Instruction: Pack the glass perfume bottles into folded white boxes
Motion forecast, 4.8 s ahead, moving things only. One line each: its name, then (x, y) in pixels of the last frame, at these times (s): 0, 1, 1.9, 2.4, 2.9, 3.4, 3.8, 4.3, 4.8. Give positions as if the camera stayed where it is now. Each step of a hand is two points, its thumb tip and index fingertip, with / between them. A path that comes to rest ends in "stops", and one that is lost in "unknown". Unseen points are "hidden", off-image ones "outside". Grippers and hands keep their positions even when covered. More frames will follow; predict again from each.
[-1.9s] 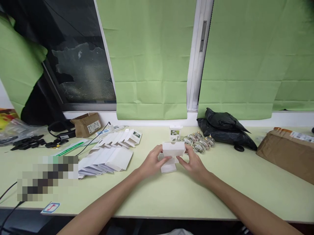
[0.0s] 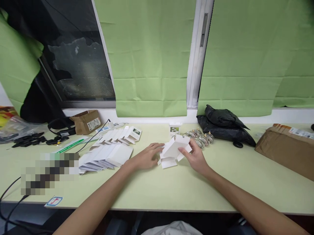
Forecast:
white folded cardboard insert: (176, 148) (175, 147) (175, 150) (175, 150) (175, 151) (175, 151) (175, 154) (177, 149) (177, 145)
white perfume box with green picture: (168, 161) (175, 168) (172, 158) (171, 157) (173, 157) (173, 157) (172, 156) (173, 156) (174, 153)
left hand: (157, 160)/(168, 150) (170, 166)/(171, 146) (161, 151)/(169, 150) (161, 148)/(168, 150) (163, 148)/(168, 149) (164, 149)/(168, 149) (164, 149)/(167, 148) (164, 148)/(169, 148) (165, 153)/(169, 148)
right hand: (181, 148)/(182, 142) (181, 146)/(182, 142) (182, 150)/(184, 146) (183, 149)/(183, 146) (184, 149)/(183, 147) (184, 150)/(183, 148) (181, 153)/(178, 151) (183, 149)/(180, 147) (183, 147)/(184, 146)

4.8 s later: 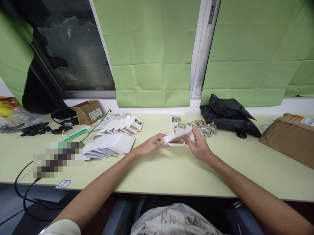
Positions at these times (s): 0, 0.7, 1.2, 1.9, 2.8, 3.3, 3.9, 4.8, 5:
white folded cardboard insert: (178, 134) (175, 141) (173, 139) (172, 140) (171, 139) (172, 138) hidden hidden hidden
white perfume box with green picture: (175, 143) (174, 145) (174, 145) (173, 144) (172, 144) (173, 141) (166, 132) (159, 127) (160, 127)
left hand: (166, 143)/(170, 138) (167, 145)/(171, 138) (166, 144)/(171, 137) (164, 141)/(169, 134) (163, 142)/(168, 133) (164, 142)/(166, 135) (164, 135)/(161, 132) (156, 131)/(154, 125) (156, 132)/(154, 125)
right hand: (184, 137)/(185, 135) (183, 140)/(179, 140) (182, 142)/(181, 143) (180, 143)/(177, 141) (179, 148)/(177, 144) (182, 141)/(177, 141) (183, 139)/(183, 128) (178, 146)/(175, 143) (178, 147)/(175, 146)

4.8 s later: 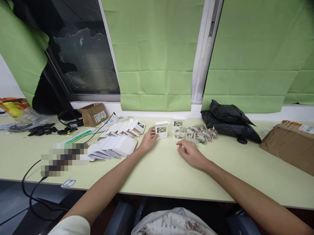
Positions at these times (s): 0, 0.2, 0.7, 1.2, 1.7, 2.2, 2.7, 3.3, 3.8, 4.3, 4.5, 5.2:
round glass perfume bottle: (191, 141) (191, 141) (191, 141) (190, 140) (190, 140) (190, 143) (188, 145) (186, 144) (185, 149) (184, 150) stops
left hand: (158, 134)/(156, 128) (159, 135)/(157, 128) (160, 136)/(158, 128) (157, 134)/(156, 126) (161, 137)/(158, 127) (161, 135)/(159, 134) (161, 136)/(160, 134) (161, 136)/(159, 134) (161, 136)/(159, 135) (161, 136)/(159, 135) (161, 136)/(159, 135) (163, 138)/(161, 134)
right hand: (180, 150)/(177, 146) (179, 151)/(177, 149) (179, 150)/(178, 153) (192, 136)/(194, 128) (192, 137)/(192, 131) (188, 137)/(190, 133) (186, 138)/(194, 142) (186, 138)/(187, 141) (185, 137)/(185, 143) (184, 138)/(183, 144) stops

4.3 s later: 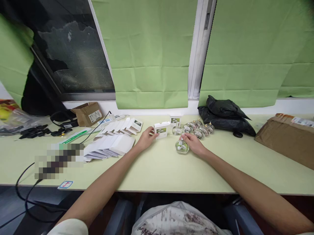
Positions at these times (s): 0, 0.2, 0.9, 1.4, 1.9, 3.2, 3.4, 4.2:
white perfume box with green picture: (160, 131) (161, 131) (162, 132) (162, 131) (163, 131) (166, 136) (166, 136) (173, 142)
round glass perfume bottle: (182, 146) (181, 147) (181, 147) (182, 147) (182, 145) (179, 144) (179, 143) (178, 140)
left hand: (159, 133)/(156, 132) (159, 134)/(157, 132) (161, 135)/(158, 132) (160, 134)/(158, 132) (161, 135)/(158, 131) (158, 137)/(162, 132) (158, 137)/(163, 132) (165, 142)/(170, 137)
right hand: (182, 135)/(181, 140) (181, 136)/(180, 141) (181, 136)/(180, 141) (182, 135)/(181, 141) (182, 136)/(183, 141) (180, 141)/(181, 142) (182, 139)/(182, 139) (182, 143)/(183, 138)

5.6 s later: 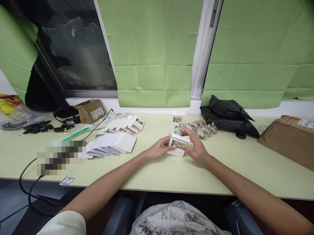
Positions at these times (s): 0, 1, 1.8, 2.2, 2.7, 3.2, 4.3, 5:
right hand: (182, 146)/(182, 127) (181, 142)/(179, 131) (181, 141)/(178, 132) (181, 142)/(178, 133) (180, 143)/(177, 140) (179, 143)/(177, 140) (179, 146)/(177, 143) (178, 149)/(175, 144)

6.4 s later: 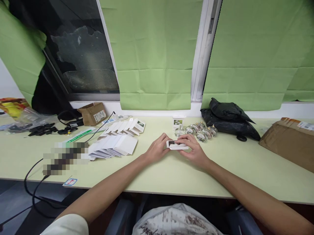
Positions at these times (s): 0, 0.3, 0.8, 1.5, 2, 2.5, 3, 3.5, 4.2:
white perfume box with green picture: (177, 146) (176, 146) (177, 148) (177, 147) (177, 147) (177, 147) (173, 142) (172, 140) (175, 142)
right hand: (180, 149)/(176, 143) (180, 149)/(175, 143) (180, 150)/(175, 145) (180, 150)/(176, 145) (180, 150)/(175, 144) (179, 150)/(175, 144) (179, 149)/(179, 134) (179, 147)/(179, 143) (177, 151)/(177, 138)

